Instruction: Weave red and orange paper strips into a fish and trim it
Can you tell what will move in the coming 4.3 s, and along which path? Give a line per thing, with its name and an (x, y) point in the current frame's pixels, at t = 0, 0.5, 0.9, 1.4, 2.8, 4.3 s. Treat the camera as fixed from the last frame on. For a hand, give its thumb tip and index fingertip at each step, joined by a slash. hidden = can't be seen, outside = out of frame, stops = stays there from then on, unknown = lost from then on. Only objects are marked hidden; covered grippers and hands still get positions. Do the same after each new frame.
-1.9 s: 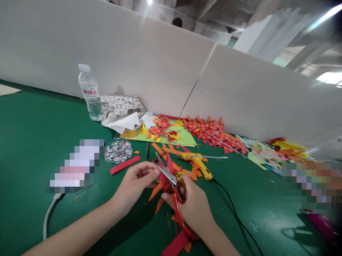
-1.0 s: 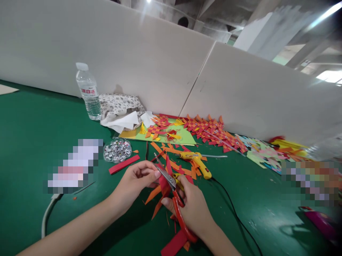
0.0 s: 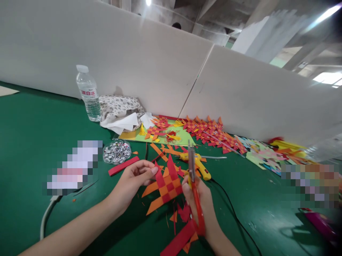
red and yellow handled scissors: (194, 187) (199, 179) (198, 176) (193, 196) (208, 179) (200, 181)
woven red and orange paper fish: (168, 187) (166, 187) (160, 184) (150, 168) (174, 177) (160, 199)
left hand: (158, 168)/(155, 171) (156, 166)/(150, 169) (162, 174)/(154, 173) (151, 160)/(144, 160) (162, 178)/(155, 175) (163, 190)/(158, 187)
right hand: (180, 182)/(183, 186) (178, 181)/(184, 179) (182, 176)/(185, 177) (200, 193)/(187, 215) (183, 176)/(191, 179) (174, 181)/(185, 183)

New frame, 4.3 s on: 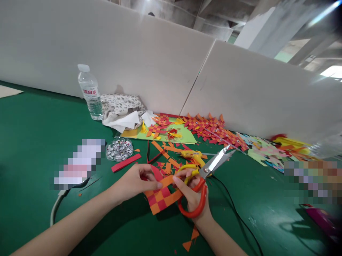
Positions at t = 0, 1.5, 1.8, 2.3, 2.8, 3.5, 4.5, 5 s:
red and yellow handled scissors: (201, 177) (173, 183) (173, 184) (174, 184) (174, 186) (174, 184) (174, 185) (184, 180)
woven red and orange paper fish: (162, 194) (161, 179) (161, 180) (161, 178) (161, 180) (162, 179) (161, 179) (162, 170)
left hand: (164, 185)/(160, 183) (158, 164)/(154, 166) (159, 165)/(155, 166) (158, 165)/(156, 165) (159, 167)/(156, 166) (159, 166)/(156, 165) (159, 166)/(157, 166) (152, 158)/(149, 157)
right hand: (175, 177)/(186, 179) (163, 188)/(176, 183) (163, 189)/(175, 184) (163, 187)/(176, 187) (163, 189)/(176, 187) (164, 187)/(177, 187) (164, 187)/(178, 189) (172, 180)/(181, 183)

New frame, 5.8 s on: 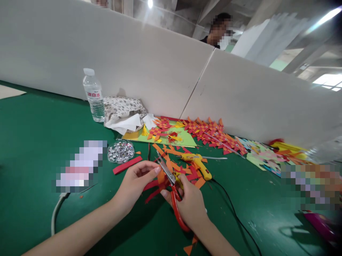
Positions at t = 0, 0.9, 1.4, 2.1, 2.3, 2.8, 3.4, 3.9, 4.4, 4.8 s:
red and yellow handled scissors: (175, 186) (174, 189) (174, 189) (182, 186) (192, 183) (198, 178) (200, 176) (206, 176) (187, 189) (176, 186)
woven red and orange paper fish: (162, 181) (164, 182) (164, 183) (168, 175) (166, 170) (166, 179) (172, 185) (178, 183) (148, 146) (146, 145)
left hand: (162, 168)/(161, 169) (163, 171)/(161, 172) (163, 171)/(161, 172) (159, 166)/(158, 168) (155, 162)/(152, 164) (156, 161)/(152, 165) (165, 180)/(163, 174) (166, 182)/(164, 184) (151, 158)/(146, 155) (150, 157)/(144, 155)
right hand: (165, 191)/(177, 190) (164, 194)/(176, 192) (164, 193)/(176, 190) (170, 187)/(179, 189) (180, 180)/(183, 185) (176, 179)/(186, 179) (180, 178)/(189, 177) (186, 174)/(194, 175) (172, 185)/(183, 185) (164, 189)/(177, 188)

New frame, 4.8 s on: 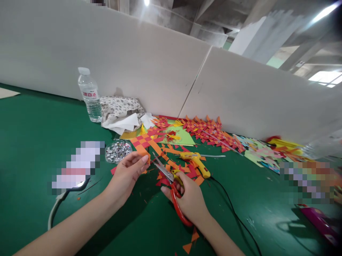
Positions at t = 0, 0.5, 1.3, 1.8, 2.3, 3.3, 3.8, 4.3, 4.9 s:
woven red and orange paper fish: (143, 144) (158, 146) (150, 151) (152, 156) stops
left hand: (148, 157)/(141, 155) (157, 167)/(153, 164) (159, 167)/(155, 172) (157, 174)/(155, 174) (157, 174)/(155, 174) (158, 170)/(158, 174) stops
right hand: (163, 188)/(176, 187) (165, 188)/(176, 187) (167, 187)/(178, 181) (171, 188)/(179, 179) (172, 187)/(178, 177) (170, 190)/(181, 187) (170, 191)/(181, 190) (170, 190)/(182, 190) (173, 190)/(183, 190)

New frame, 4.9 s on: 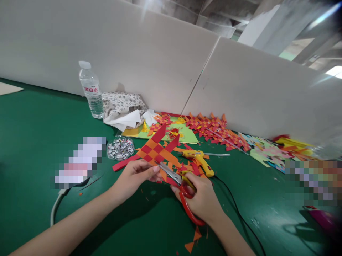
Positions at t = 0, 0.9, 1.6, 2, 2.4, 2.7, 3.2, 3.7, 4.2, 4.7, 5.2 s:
red and yellow handled scissors: (182, 185) (182, 184) (190, 177) (197, 174) (199, 173) (202, 170) (200, 172) (202, 172) (208, 170) (211, 172) (219, 172)
woven red and orange paper fish: (154, 152) (154, 151) (138, 140) (167, 166) (170, 172) (168, 167) (167, 168) (168, 170) (173, 183) (171, 185) (157, 161)
left hand: (160, 168)/(161, 173) (158, 163)/(157, 165) (147, 150)/(144, 156) (170, 178)/(166, 182) (173, 184)/(171, 186) (170, 180)/(167, 184) (168, 180)/(165, 181) (159, 164)/(157, 168) (169, 190)/(164, 193) (171, 189)/(168, 187) (159, 162)/(152, 166)
right hand: (175, 188)/(186, 189) (175, 187)/(182, 184) (176, 180)/(190, 183) (176, 183)/(182, 177) (174, 183)/(180, 175) (184, 172)/(188, 173) (179, 178)/(188, 175) (179, 177)/(189, 175) (185, 174)/(194, 172) (187, 172)/(197, 172) (194, 168)/(201, 170)

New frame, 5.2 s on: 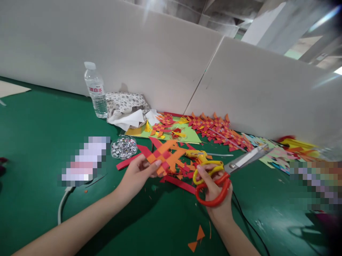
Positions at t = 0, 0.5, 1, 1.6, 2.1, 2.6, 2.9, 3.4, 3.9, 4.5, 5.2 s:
red and yellow handled scissors: (223, 173) (182, 171) (179, 166) stops
woven red and orange paper fish: (160, 161) (142, 142) (171, 172) (175, 200) (177, 192) (177, 184) (179, 201) (184, 172) (181, 177) (181, 175) (184, 179)
left hand: (162, 162)/(156, 165) (146, 148)/(138, 149) (172, 180)/(162, 165) (173, 207)/(173, 180) (174, 197)/(171, 186) (170, 187)/(169, 178) (172, 195)/(175, 185) (153, 155)/(154, 157) (126, 134)/(126, 140) (131, 138)/(133, 142) (131, 135)/(131, 137)
right hand: (198, 168)/(205, 170) (180, 177)/(185, 167) (194, 168)/(191, 164) (183, 196)/(183, 190) (176, 189)/(180, 184) (202, 169)/(186, 161) (180, 201)/(178, 186) (183, 175)/(187, 166) (186, 178)/(189, 161) (189, 175)/(188, 170) (186, 182)/(184, 183)

